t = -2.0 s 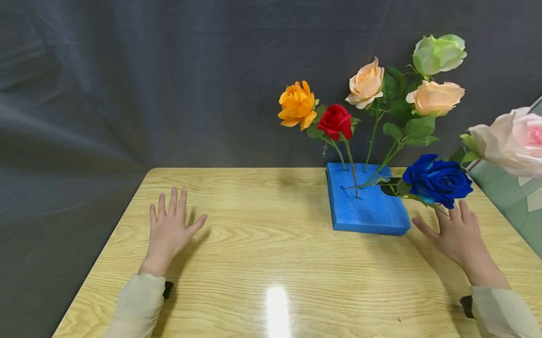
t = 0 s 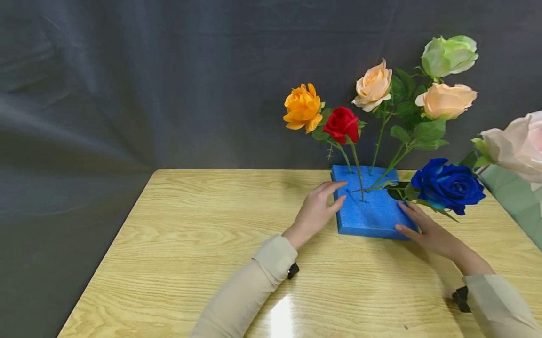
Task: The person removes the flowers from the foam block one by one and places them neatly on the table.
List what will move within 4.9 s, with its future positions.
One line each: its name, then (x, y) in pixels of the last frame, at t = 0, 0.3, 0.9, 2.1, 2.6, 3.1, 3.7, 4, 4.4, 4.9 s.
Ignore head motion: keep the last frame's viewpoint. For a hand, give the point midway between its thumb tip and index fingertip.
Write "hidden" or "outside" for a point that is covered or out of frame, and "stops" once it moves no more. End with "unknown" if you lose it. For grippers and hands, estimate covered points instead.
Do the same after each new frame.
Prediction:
blue rose: (444, 187) (444, 187) (444, 187) (327, 161) (303, 161) (296, 159) (289, 152) (285, 150) stops
left hand: (354, 189) (372, 189) (385, 187) (349, 182) (340, 181) (336, 179) (332, 175) (330, 172) stops

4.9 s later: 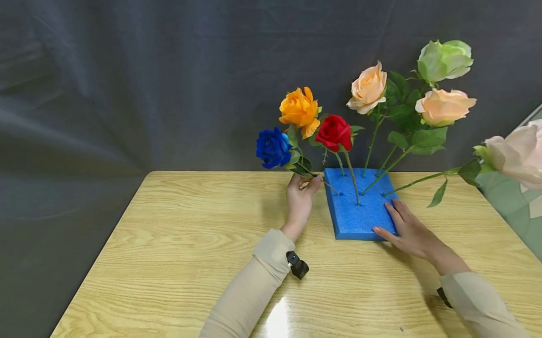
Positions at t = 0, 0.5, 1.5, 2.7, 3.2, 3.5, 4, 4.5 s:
blue rose: (276, 149) (275, 149) (265, 148) (209, 134) (201, 139) (201, 144) (171, 158) (166, 169)
left hand: (324, 175) (323, 174) (316, 172) (259, 174) (229, 187) (214, 194) (181, 204) (167, 211)

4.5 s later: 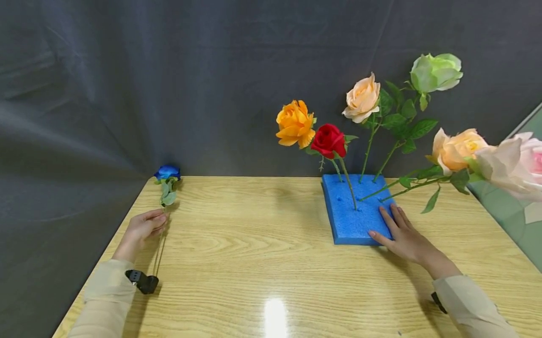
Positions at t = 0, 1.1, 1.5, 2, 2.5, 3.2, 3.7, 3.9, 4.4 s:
red rose: (329, 142) (329, 142) (329, 142) (329, 142) (329, 142) (329, 142) (323, 155) (314, 161) (307, 161)
left hand: (170, 214) (167, 219) (161, 213) (222, 193) (303, 192) (351, 188) (357, 190) (354, 191) (350, 190)

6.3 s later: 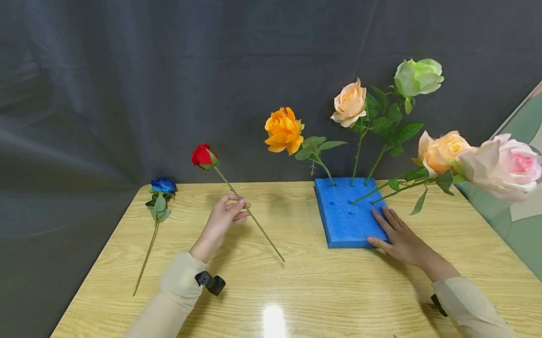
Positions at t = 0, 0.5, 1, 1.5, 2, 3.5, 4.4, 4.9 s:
red rose: (204, 157) (189, 159) (179, 165) (180, 173) (183, 181) (187, 185) stops
left hand: (250, 201) (219, 205) (194, 213) (184, 220) (182, 226) (271, 193) (326, 179) (332, 170)

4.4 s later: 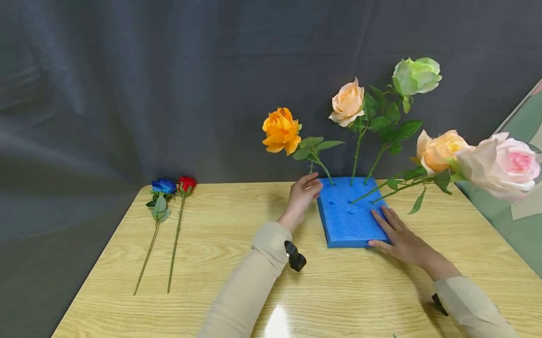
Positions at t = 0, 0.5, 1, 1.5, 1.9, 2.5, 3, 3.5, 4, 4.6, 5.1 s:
orange rose: (282, 131) (286, 127) (292, 130) (290, 149) (265, 145) (255, 141) (257, 134) (254, 127) (247, 128) (243, 130) (235, 138)
left hand: (325, 179) (331, 170) (334, 170) (334, 174) (324, 172) (317, 171) (317, 172) (314, 171) (309, 172) (306, 172) (302, 172)

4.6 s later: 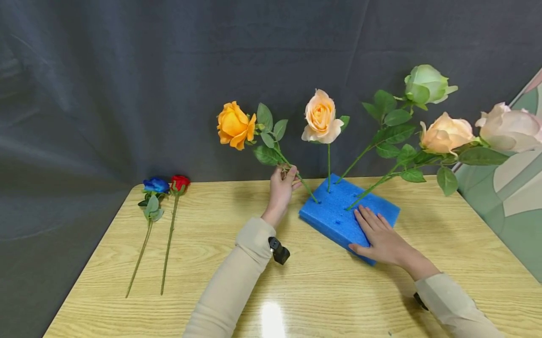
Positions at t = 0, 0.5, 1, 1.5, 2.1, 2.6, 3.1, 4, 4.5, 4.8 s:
orange rose: (236, 126) (228, 134) (228, 133) (204, 127) (186, 132) (194, 138) (204, 151) (199, 164) (197, 170) (195, 173)
left hand: (302, 167) (298, 167) (298, 167) (289, 156) (266, 163) (258, 182) (249, 205) (223, 225) (210, 230) (205, 231)

